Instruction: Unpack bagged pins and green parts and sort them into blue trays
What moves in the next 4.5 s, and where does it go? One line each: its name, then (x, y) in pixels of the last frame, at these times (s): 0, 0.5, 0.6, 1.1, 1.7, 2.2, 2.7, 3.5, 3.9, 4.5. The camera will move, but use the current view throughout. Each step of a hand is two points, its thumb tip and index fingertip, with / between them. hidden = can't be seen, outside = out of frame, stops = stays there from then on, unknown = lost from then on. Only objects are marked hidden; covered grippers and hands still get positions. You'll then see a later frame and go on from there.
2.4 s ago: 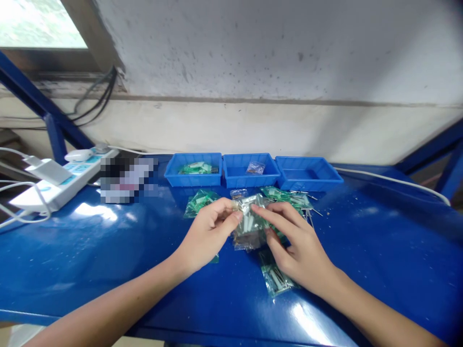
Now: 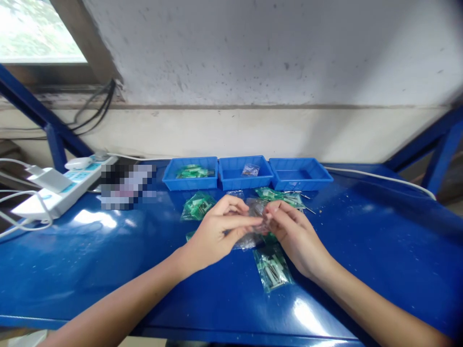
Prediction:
small clear bag of metal pins: (257, 212) (254, 210) (252, 210) (259, 223) (251, 172) (242, 175) stops
small clear bag of metal pins: hidden hidden hidden hidden hidden (253, 208) (251, 212) (242, 225) (252, 213) (254, 215)
left hand: (247, 224)/(262, 223) (248, 219)/(252, 223) (243, 211)/(251, 225) (243, 228)/(254, 227) (238, 221)/(243, 218) (245, 230)/(257, 229) (243, 217)/(246, 231) (228, 217)/(242, 221) (234, 205)/(249, 220) (243, 220)/(247, 221)
right hand: (268, 208)/(266, 216) (265, 215)/(264, 211) (265, 220)/(261, 219) (265, 216)/(253, 221) (276, 184)/(276, 165) (258, 212)/(260, 198) (264, 223)/(253, 219) (253, 221)/(250, 211) (270, 222)/(261, 218) (261, 228)/(271, 213)

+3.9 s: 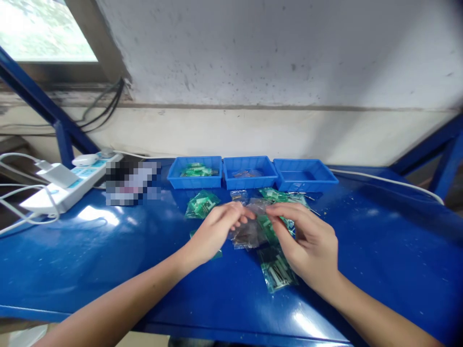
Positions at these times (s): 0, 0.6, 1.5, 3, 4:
small clear bag of metal pins: hidden hidden hidden (244, 215) (255, 153)
left hand: (240, 203)/(254, 219) (248, 218)/(252, 219) (246, 224)/(251, 227) (239, 206)/(241, 209) (236, 204)/(237, 197)
right hand: (276, 220)/(267, 216) (266, 227)/(278, 212) (241, 171)/(246, 168) (253, 213)/(249, 212) (255, 159)/(254, 159)

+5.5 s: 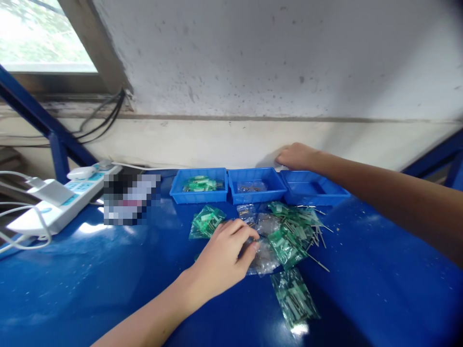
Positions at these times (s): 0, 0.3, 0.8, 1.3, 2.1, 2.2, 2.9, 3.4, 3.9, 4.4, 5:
small clear bag of metal pins: hidden (286, 163) (290, 160) (285, 154) (264, 224) (258, 225) (266, 237) (265, 243) (267, 226) (259, 239) (268, 230)
left hand: (255, 244)/(260, 242) (255, 244)/(260, 243) (255, 245)/(259, 244) (255, 246)/(260, 246) (244, 233)/(245, 235) (245, 229)/(246, 233) (266, 245)/(264, 245) (265, 248)/(266, 249) (258, 239)/(261, 242) (266, 241)/(264, 237) (257, 248)/(268, 241)
right hand: (285, 163)/(282, 166) (292, 166)/(282, 167) (295, 160)/(285, 162) (296, 148)/(292, 148) (275, 225)/(269, 223) (273, 228)/(267, 217) (273, 241)/(271, 246) (274, 245)/(274, 253) (286, 241)/(285, 241) (284, 258)/(271, 238) (282, 243)/(278, 241)

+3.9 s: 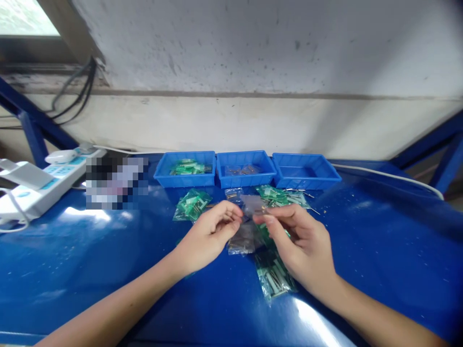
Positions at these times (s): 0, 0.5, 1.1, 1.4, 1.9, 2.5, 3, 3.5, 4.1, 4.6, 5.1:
small clear bag of metal pins: (251, 207) (241, 219) (251, 211) (249, 214) (245, 234) (246, 224) (247, 222) (249, 194) (251, 168) stops
green bag of pins and green parts: (192, 203) (192, 203) (192, 203) (192, 203) (192, 203) (192, 203) (192, 203) (195, 197) (197, 190) (230, 224) (242, 220)
left hand: (240, 219)/(243, 223) (245, 220)/(245, 217) (238, 228)/(250, 221) (238, 214)/(241, 221) (229, 226)/(246, 231) (245, 218)/(244, 226) (232, 222)/(241, 223) (222, 211)/(225, 207) (204, 195)/(203, 176) (236, 225)/(235, 220) (222, 224)/(249, 230)
right hand: (267, 221)/(265, 220) (264, 237)/(250, 217) (263, 222)/(258, 220) (260, 232)/(250, 225) (255, 237)/(246, 243) (260, 237)/(256, 236) (258, 221)/(259, 210) unknown

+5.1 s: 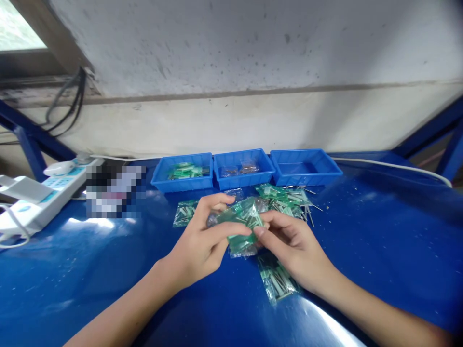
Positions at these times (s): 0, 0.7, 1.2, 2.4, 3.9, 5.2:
green bag of pins and green parts: (241, 224) (243, 226) (242, 220) (232, 214) (254, 235) (192, 172)
left hand: (220, 229)/(248, 234) (231, 227)/(248, 221) (227, 219)/(245, 229) (233, 221)/(232, 220) (218, 205)/(242, 243) (187, 167)/(186, 172)
right hand: (256, 230)/(253, 234) (256, 228)/(253, 244) (270, 236)/(254, 226) (257, 240)/(240, 220) (259, 244)/(253, 226) (253, 247)/(244, 212)

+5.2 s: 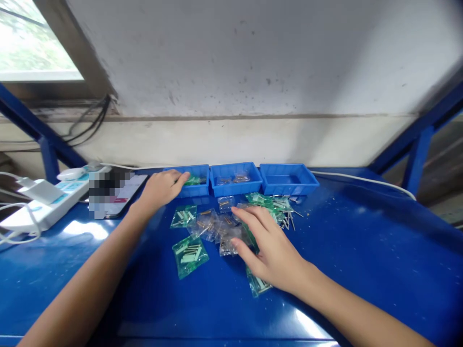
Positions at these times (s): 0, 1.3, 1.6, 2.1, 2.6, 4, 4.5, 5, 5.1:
green bag of pins and green parts: (184, 216) (182, 195) (226, 250) (234, 222) (232, 222) (231, 223) (226, 218) (228, 219) (225, 226)
left hand: (188, 175)/(187, 179) (191, 201)/(184, 200) (218, 247)/(216, 258) (215, 229)/(219, 238) (220, 224)/(220, 232) (211, 209)/(226, 237) (218, 225)/(220, 222) (220, 226)/(229, 234) (212, 214)/(225, 238)
right hand: (238, 240)/(232, 211) (238, 241)/(229, 228) (238, 233)/(232, 222) (247, 223)/(243, 210) (243, 220)/(247, 223) (251, 247)/(247, 251) (245, 234)/(236, 220) (240, 235)/(229, 222) (240, 243)/(229, 227)

